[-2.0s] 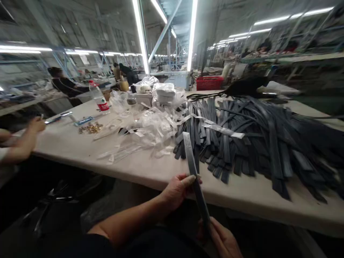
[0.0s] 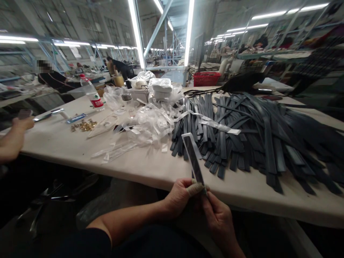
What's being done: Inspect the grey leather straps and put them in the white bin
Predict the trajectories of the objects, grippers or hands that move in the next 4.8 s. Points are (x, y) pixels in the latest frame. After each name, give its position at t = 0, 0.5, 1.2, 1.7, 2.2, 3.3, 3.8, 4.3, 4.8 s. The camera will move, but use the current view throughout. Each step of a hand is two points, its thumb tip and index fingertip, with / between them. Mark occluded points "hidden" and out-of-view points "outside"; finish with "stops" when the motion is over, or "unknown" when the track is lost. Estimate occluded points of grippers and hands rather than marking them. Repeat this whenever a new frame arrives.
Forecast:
grey leather strap: (199, 179) (200, 183) (195, 178) (198, 181) (197, 182) (205, 183) (242, 202) (247, 203) (212, 167)
clear plastic sleeve: (197, 168) (198, 173) (193, 171) (197, 177) (200, 191) (213, 201) (242, 235) outside (223, 201)
left hand: (201, 182)/(205, 188) (202, 177)/(204, 181) (198, 176)/(201, 174) (198, 175)/(200, 175) (201, 178)/(204, 179) (213, 186)/(214, 191) (247, 217)/(246, 222) outside (218, 161)/(218, 166)
right hand: (201, 195)/(199, 206) (201, 197)/(195, 197) (198, 197)/(194, 203) (197, 199)/(192, 197) (198, 198)/(195, 206) (223, 189)/(216, 182) (247, 178)/(231, 181) unknown

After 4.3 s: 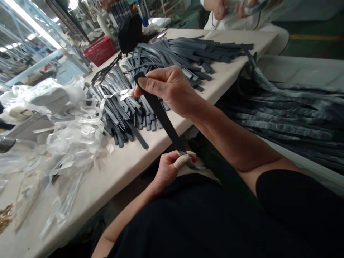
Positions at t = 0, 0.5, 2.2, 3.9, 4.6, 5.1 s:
grey leather strap: (171, 130) (134, 131) hidden hidden hidden hidden
clear plastic sleeve: (193, 165) (158, 145) hidden hidden hidden hidden
clear plastic sleeve: hidden hidden hidden hidden (76, 165) (97, 172)
left hand: (190, 154)/(193, 155) (132, 123)/(138, 126) (153, 155)/(157, 149) (175, 155)/(180, 157) (96, 158)/(95, 164) (113, 177)/(118, 175)

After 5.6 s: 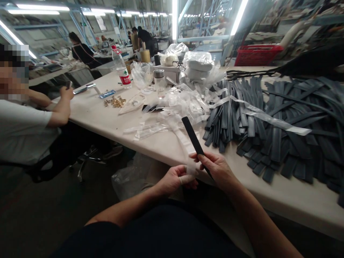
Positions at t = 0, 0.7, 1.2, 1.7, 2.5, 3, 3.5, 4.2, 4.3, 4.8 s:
grey leather strap: (200, 152) (232, 189) (218, 182) (226, 195) (234, 202) (220, 200) (243, 203) (245, 206) (244, 207) (238, 211)
clear plastic sleeve: (180, 147) (184, 139) (190, 145) (186, 145) (183, 149) (177, 150) (179, 150) (180, 143) stops
left hand: (197, 177)/(197, 175) (200, 149)/(200, 155) (212, 161)/(211, 165) (215, 171)/(218, 177) (225, 190)/(223, 192) (195, 165)/(198, 169) (200, 175)/(200, 176) (202, 162)/(200, 163) (202, 164)/(200, 164) (202, 169)/(199, 168)
right hand: (196, 155)/(191, 157) (234, 193)/(232, 210) (218, 185)/(219, 199) (235, 214)/(231, 217) (243, 216)/(234, 217) (233, 219)/(228, 225) (252, 221)/(241, 221) (261, 219)/(256, 231) (258, 218)/(252, 227) (254, 222)/(243, 221)

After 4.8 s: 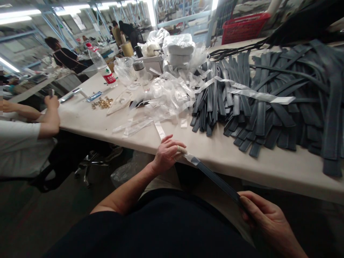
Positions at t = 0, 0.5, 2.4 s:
grey leather strap: (226, 188) (223, 185) (211, 185)
clear plastic sleeve: (162, 135) (163, 138) (183, 146)
left hand: (187, 154)/(185, 154) (190, 161)/(193, 158) (196, 165)/(200, 164)
right hand: (239, 195)/(232, 196) (235, 191)/(229, 194) (223, 205)/(217, 203)

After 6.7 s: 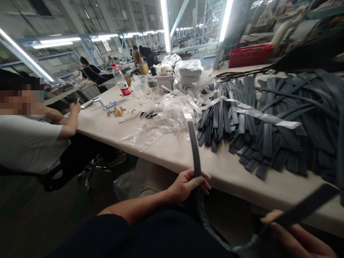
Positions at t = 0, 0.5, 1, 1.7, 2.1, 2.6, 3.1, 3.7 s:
grey leather strap: (215, 237) (226, 185) (209, 190) (208, 190) (207, 190) (205, 189) (240, 223) (253, 222)
clear plastic sleeve: (204, 219) (210, 209) (212, 196) (212, 193) (210, 193) (206, 191) (222, 221) (237, 223)
left hand: (205, 179)/(209, 178) (212, 189)/(216, 189) (219, 188)/(222, 189) (214, 189)/(215, 189) (210, 176)/(211, 179) (204, 165)/(207, 167) (220, 178)/(220, 179) (233, 201)/(238, 206)

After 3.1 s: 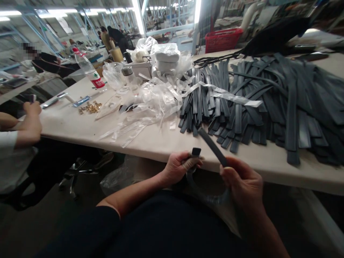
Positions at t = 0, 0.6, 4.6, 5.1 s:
grey leather strap: (218, 193) (227, 190) hidden hidden
clear plastic sleeve: (203, 195) (215, 194) hidden hidden
left hand: (199, 159)/(201, 160) (211, 176)/(216, 179) (186, 149)/(188, 143) (169, 120)/(163, 121)
right hand: (220, 166)/(219, 158) (223, 158)/(225, 160) unknown

